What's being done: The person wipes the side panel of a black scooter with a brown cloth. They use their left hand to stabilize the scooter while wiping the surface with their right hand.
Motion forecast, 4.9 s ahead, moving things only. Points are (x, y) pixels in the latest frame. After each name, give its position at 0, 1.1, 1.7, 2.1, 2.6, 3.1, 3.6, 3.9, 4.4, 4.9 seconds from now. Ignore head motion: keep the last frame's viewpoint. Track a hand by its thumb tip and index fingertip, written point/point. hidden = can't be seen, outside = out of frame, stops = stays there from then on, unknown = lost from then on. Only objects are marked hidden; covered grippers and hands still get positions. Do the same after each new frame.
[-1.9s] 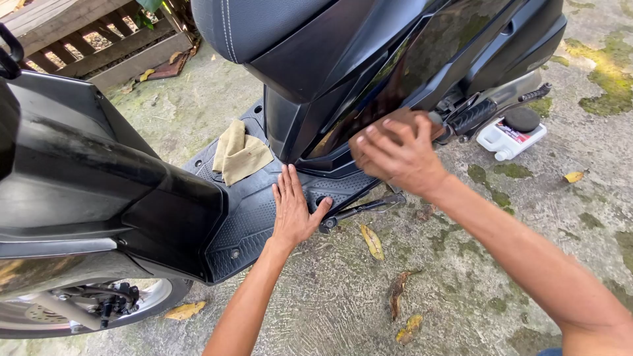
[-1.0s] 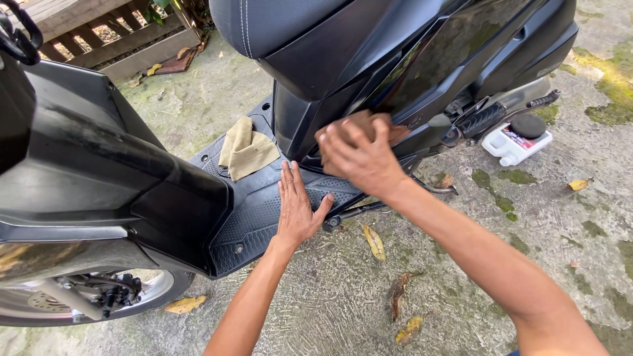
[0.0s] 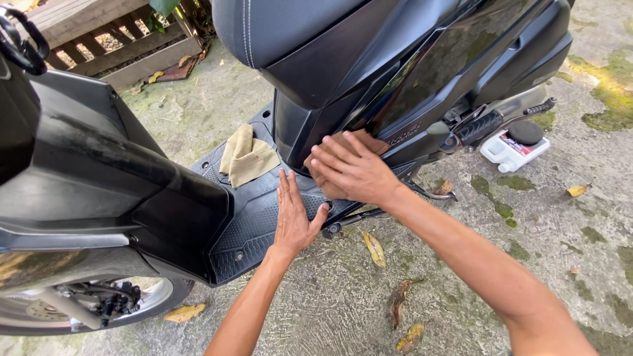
brown cloth: (346, 158) (398, 101) (407, 91) (367, 142) (415, 87) (360, 147) (401, 148) (351, 175) (407, 109) (346, 162)
left hand: (328, 206)/(291, 169) (325, 208)/(289, 177) (327, 210)/(293, 175) (326, 210)/(293, 175) (324, 209)/(290, 180) (324, 214)/(294, 188) (324, 218)/(294, 191) (318, 234)/(289, 205) (313, 220)/(294, 197) (307, 186)/(292, 172)
right hand: (332, 172)/(314, 160) (355, 120)/(362, 88) (374, 117)/(366, 84) (350, 157)/(329, 148) (373, 125)/(381, 75) (348, 162)/(326, 152) (383, 165)/(367, 150) (343, 186)/(320, 182) (363, 147)/(378, 94) (351, 174)/(334, 165)

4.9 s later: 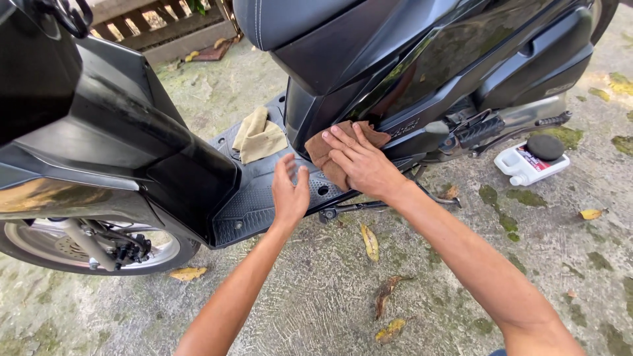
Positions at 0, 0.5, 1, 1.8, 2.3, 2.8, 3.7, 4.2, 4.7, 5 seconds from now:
brown cloth: (342, 150) (332, 163) (318, 144) (367, 106) (328, 136) (338, 126) (359, 103) (370, 90) (351, 118) (342, 140)
left hand: (304, 168)/(293, 154) (316, 164)/(309, 176) (332, 150)/(319, 153) (391, 140)/(397, 108) (346, 168)/(348, 141) (354, 150)/(353, 127) (385, 146)/(392, 113) (398, 139)/(403, 95) (369, 147)/(374, 121) (359, 142)/(351, 116)
right hand: (346, 163)/(330, 152) (350, 148)/(350, 136) (347, 162)/(336, 160) (388, 145)/(406, 108) (383, 156)/(407, 107) (383, 158)/(406, 110) (386, 159)/(408, 112) (383, 161)/(418, 110) stops

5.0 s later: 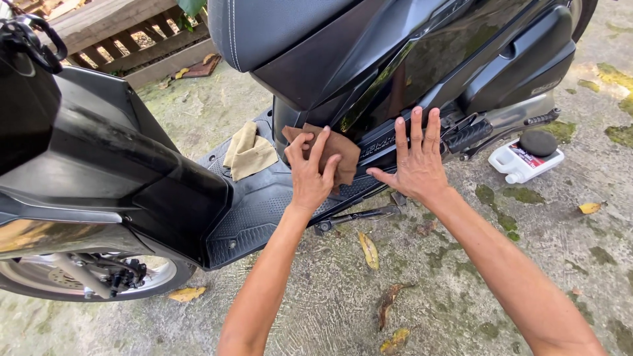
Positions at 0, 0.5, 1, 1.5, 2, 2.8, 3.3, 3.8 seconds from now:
brown cloth: (322, 153) (346, 146) (339, 126) (317, 148) (353, 102) (309, 153) (332, 121) (345, 109)
left hand: (340, 154)/(330, 129) (341, 135)/(326, 129) (382, 135)/(339, 106) (337, 156)/(333, 133) (378, 110)/(389, 83) (329, 161)/(330, 138) (359, 131)/(359, 106) (372, 118)/(374, 92)

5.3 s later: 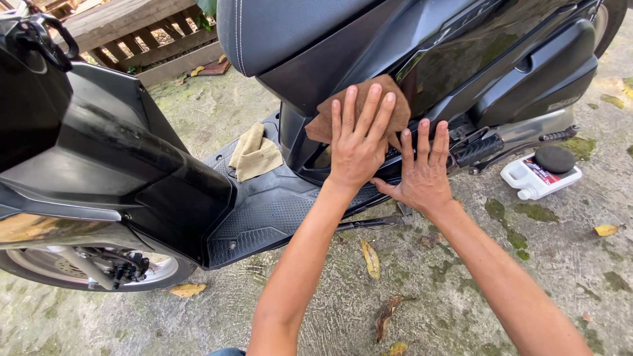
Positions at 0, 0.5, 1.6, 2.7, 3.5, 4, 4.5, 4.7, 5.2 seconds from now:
brown cloth: (362, 111) (307, 164) (311, 167) (309, 163) (349, 121) (324, 149) (314, 159) (332, 136) (341, 127)
left hand: (389, 122)/(395, 95) (322, 174)/(328, 153) (326, 179)/(330, 156) (317, 178)/(333, 159) (364, 134)/(385, 110) (332, 163)/(350, 142) (325, 171)/(340, 152) (347, 154)/(363, 131) (355, 145)/(378, 124)
right hand: (373, 176)/(403, 127) (375, 176)/(401, 130) (381, 172)/(408, 124) stops

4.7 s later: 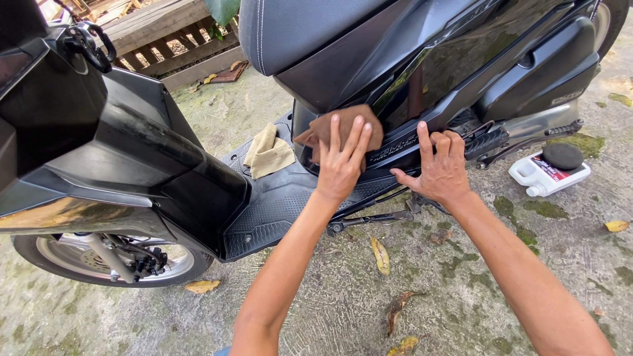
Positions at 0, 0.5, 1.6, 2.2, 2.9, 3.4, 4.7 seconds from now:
brown cloth: (342, 131) (351, 121) (340, 129) (385, 109) (359, 125) (381, 105) (332, 150)
left hand: (356, 147)/(372, 125) (364, 139)/(386, 118) (356, 148)/(378, 131) (402, 134)/(424, 116) (374, 146)/(398, 130) (401, 124)/(425, 103) (339, 168)/(361, 150)
right hand: (392, 165)/(418, 120) (393, 167)/(416, 122) (400, 166)/(435, 126) (406, 164)/(432, 136) (412, 164)/(431, 136) (410, 165)/(430, 137) (405, 167)/(448, 119)

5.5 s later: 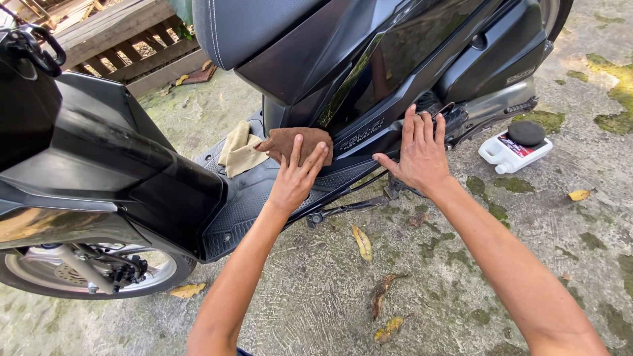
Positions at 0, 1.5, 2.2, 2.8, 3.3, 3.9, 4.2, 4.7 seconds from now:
brown cloth: (297, 146) (314, 140) (308, 153) (308, 138) (308, 136) (320, 116) (301, 146) (349, 76)
left hand: (310, 166)/(327, 147) (325, 156)/(343, 132) (305, 160)/(295, 137) (323, 149)/(309, 126) (318, 147)/(308, 121) (329, 129)/(324, 96) (315, 155)/(302, 132) (358, 93)/(375, 57)

